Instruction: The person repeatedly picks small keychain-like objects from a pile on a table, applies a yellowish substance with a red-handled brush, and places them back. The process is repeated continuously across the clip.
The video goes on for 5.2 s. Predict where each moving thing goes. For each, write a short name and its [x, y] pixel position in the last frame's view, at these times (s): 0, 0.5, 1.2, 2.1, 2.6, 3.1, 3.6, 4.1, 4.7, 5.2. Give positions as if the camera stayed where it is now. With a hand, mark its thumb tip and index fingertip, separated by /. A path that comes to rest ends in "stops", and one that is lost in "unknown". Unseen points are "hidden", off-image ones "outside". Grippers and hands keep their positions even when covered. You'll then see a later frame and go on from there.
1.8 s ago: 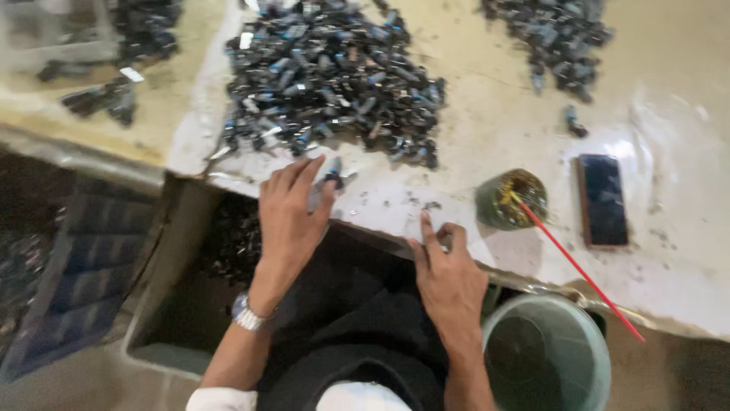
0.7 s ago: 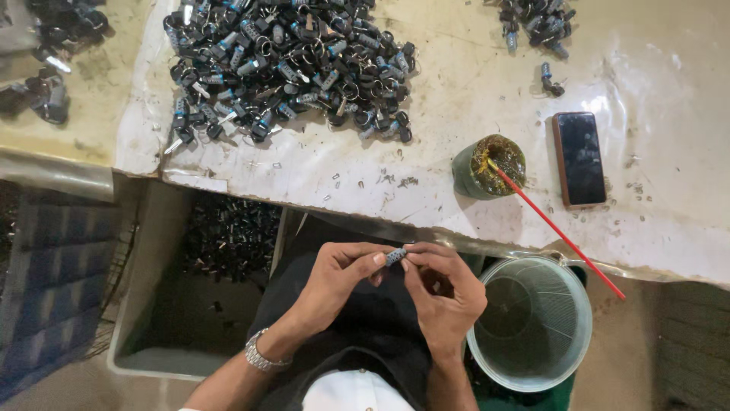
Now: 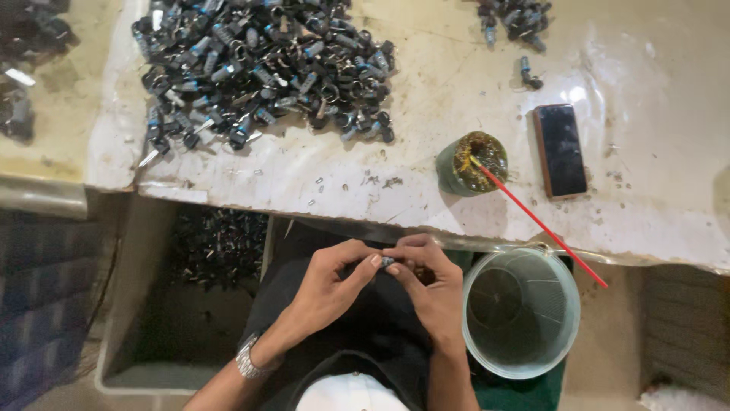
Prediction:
red-handled brush: [538, 223] [565, 242] [547, 245] [541, 214] stops
grey lock cylinder with black key: [384, 263] [389, 249] [369, 232] hidden hidden hidden hidden hidden hidden hidden
grey lock cylinder with black key: hidden hidden hidden hidden [353, 162] [320, 191] [352, 231] [372, 261] [377, 252] [379, 240]
left hand: [379, 260]/[384, 256] [385, 262]/[383, 237] [366, 248]/[358, 224] [358, 130]/[376, 104] [341, 176]/[344, 154] [329, 199]/[313, 177] [357, 238]/[360, 225] [390, 265]/[386, 251] [398, 260]/[394, 250] [401, 241]/[403, 247]
right hand: [392, 266]/[394, 251] [561, 242]/[562, 231] [552, 251]/[551, 244] [435, 243]/[441, 223] [426, 227]/[430, 218] [407, 210]/[409, 205] [403, 231]/[406, 221] [401, 257]/[404, 247] [407, 257]/[410, 250] [407, 261]/[414, 259]

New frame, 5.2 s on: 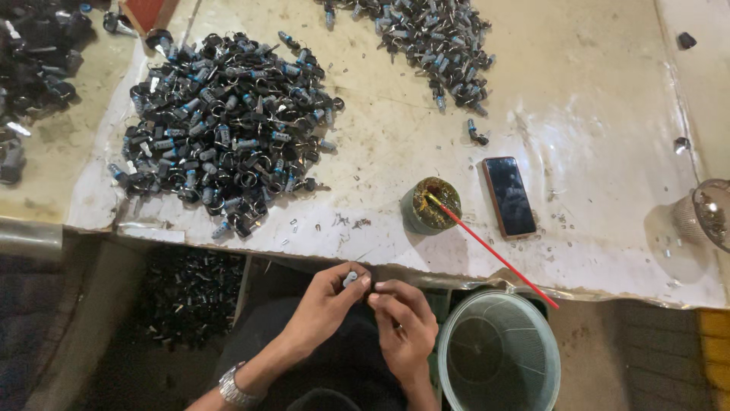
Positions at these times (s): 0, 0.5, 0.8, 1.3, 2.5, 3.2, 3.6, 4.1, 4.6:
red-handled brush: [492, 250] [492, 250] [492, 250] [492, 250] [432, 284] [487, 256] stops
grey lock cylinder with black key: [349, 280] [358, 292] [364, 300] [363, 295] [343, 267] hidden hidden hidden hidden
grey lock cylinder with black key: [225, 227] [225, 227] [225, 227] [225, 227] [225, 227] [225, 227] [205, 226] [291, 266] [343, 293]
left hand: [369, 280]/[371, 287] [346, 274]/[349, 229] [365, 313]/[362, 289] [360, 311]/[360, 286] [344, 281]/[338, 258] [234, 278]/[227, 252] [211, 229]/[196, 220] [286, 274]/[288, 249] [340, 306]/[334, 281]
right hand: [374, 298]/[379, 294] [399, 294]/[405, 287] [377, 303]/[382, 294] [374, 302]/[380, 297] [454, 292]/[452, 283] [472, 248]/[472, 244] [361, 274]/[366, 257] [359, 276]/[360, 266] [353, 296]/[355, 287]

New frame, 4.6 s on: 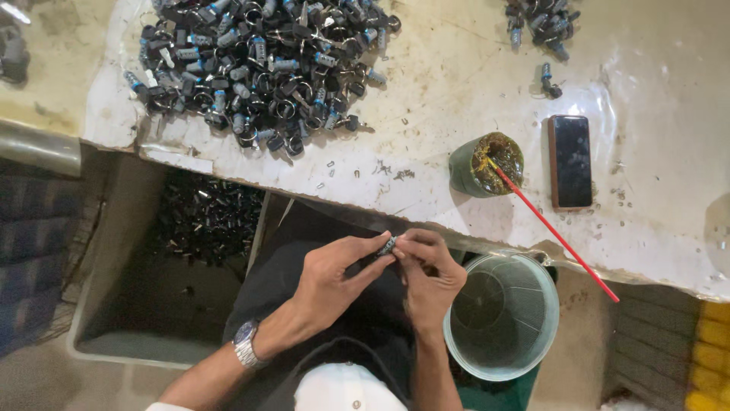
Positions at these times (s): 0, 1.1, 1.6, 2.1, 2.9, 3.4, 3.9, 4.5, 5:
red-handled brush: [553, 229] [570, 255] [491, 252] [544, 221] [544, 221] [544, 221] [544, 221] [552, 230] [474, 264]
grey lock cylinder with black key: [387, 245] [392, 224] [396, 227] [247, 206] hidden hidden hidden hidden hidden
grey lock cylinder with black key: hidden hidden hidden hidden [296, 172] [302, 180] [391, 251] [384, 243] [386, 232]
left hand: [386, 260]/[384, 234] [389, 238]/[390, 212] [396, 239]/[395, 213] [271, 215]/[277, 192] [308, 170]/[282, 149] [298, 195]/[296, 172] [382, 267]/[384, 246] [377, 257]/[376, 235] [379, 245]/[378, 224]
right hand: [397, 250]/[402, 241] [571, 261]/[568, 250] [508, 263]/[508, 254] [505, 217]/[507, 212] [389, 229]/[393, 217] [394, 250]/[396, 240] [403, 254]/[411, 250] [541, 238]/[547, 225] [488, 271]/[486, 263]

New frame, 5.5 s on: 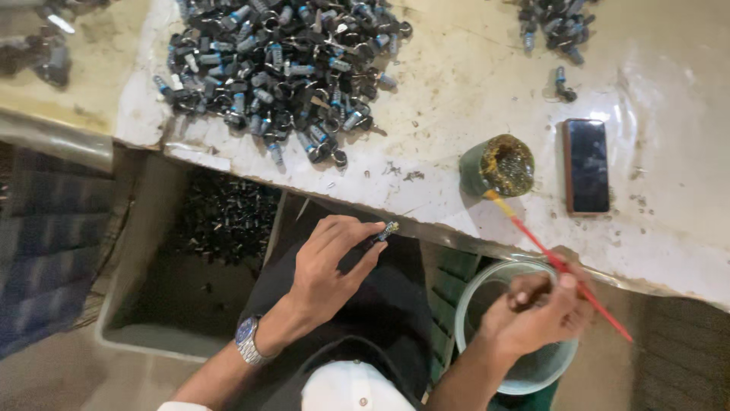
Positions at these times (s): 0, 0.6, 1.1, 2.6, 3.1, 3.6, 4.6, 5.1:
red-handled brush: [559, 266] [554, 232] [554, 232] [551, 231] [496, 261] [485, 263] [496, 225] [471, 250]
grey lock cylinder with black key: hidden [312, 147] [314, 197] [389, 245] [395, 228] [386, 230] hidden hidden
grey lock cylinder with black key: hidden hidden [324, 140] [324, 140] [324, 140] [324, 140] [308, 162] [312, 185]
left hand: [378, 247]/[375, 225] [298, 167]/[305, 138] [318, 207]/[313, 188] [383, 261]/[383, 233] [388, 243]/[387, 217] [384, 244]/[383, 217] [306, 170]/[299, 157] [309, 192]/[298, 180]
right hand: [568, 276]/[564, 265] [427, 241]/[428, 228] [391, 217]/[400, 207] [530, 238]/[539, 225] [517, 272]/[511, 260] [508, 270]/[511, 262] [487, 259]/[527, 266] [460, 252]/[472, 254]

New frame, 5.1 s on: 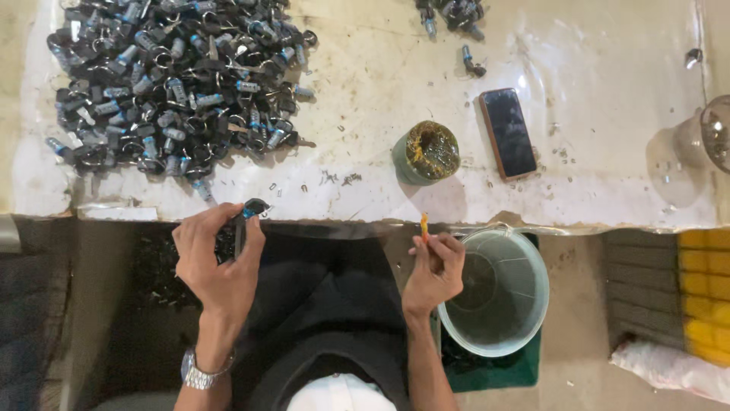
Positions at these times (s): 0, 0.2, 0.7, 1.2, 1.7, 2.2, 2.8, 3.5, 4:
red-handled brush: [425, 234] [451, 245] [524, 149] [505, 163] stops
grey lock cylinder with black key: [250, 211] [259, 216] [260, 228] [246, 220] [229, 224] [209, 216] [195, 233] [231, 183] hidden
left hand: [250, 218]/[234, 209] [262, 224]/[246, 214] [263, 233]/[247, 224] [252, 228]/[233, 219] [227, 237]/[211, 231] [214, 229]/[194, 223] [197, 242]/[178, 241] [222, 200]/[211, 188] [192, 246]/[181, 233]
right hand: [417, 238]/[428, 238] [448, 245]/[459, 243] [485, 155]/[470, 132] [504, 161]/[453, 100] [541, 207]/[545, 93] [622, 263]/[594, 230] [638, 174]/[594, 133] [648, 379]/[583, 245] [490, 292]/[446, 200]

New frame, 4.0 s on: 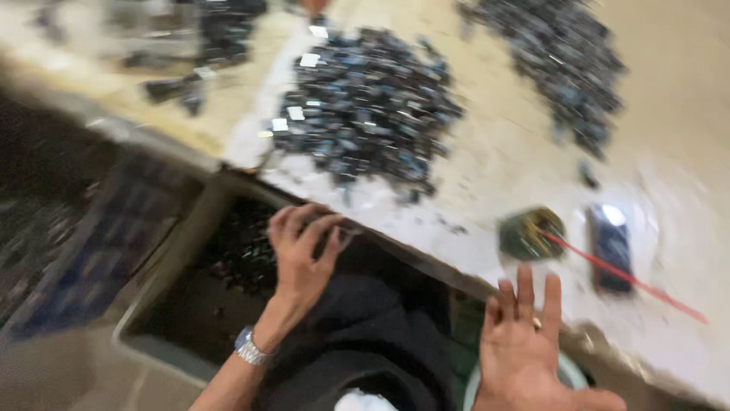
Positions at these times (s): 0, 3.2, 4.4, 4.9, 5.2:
left hand: [332, 233]/[333, 220] [318, 175]/[307, 158] unknown
right hand: [582, 371]/[548, 280] [607, 321]/[595, 305] [584, 325]/[566, 308] [594, 335]/[575, 324] outside

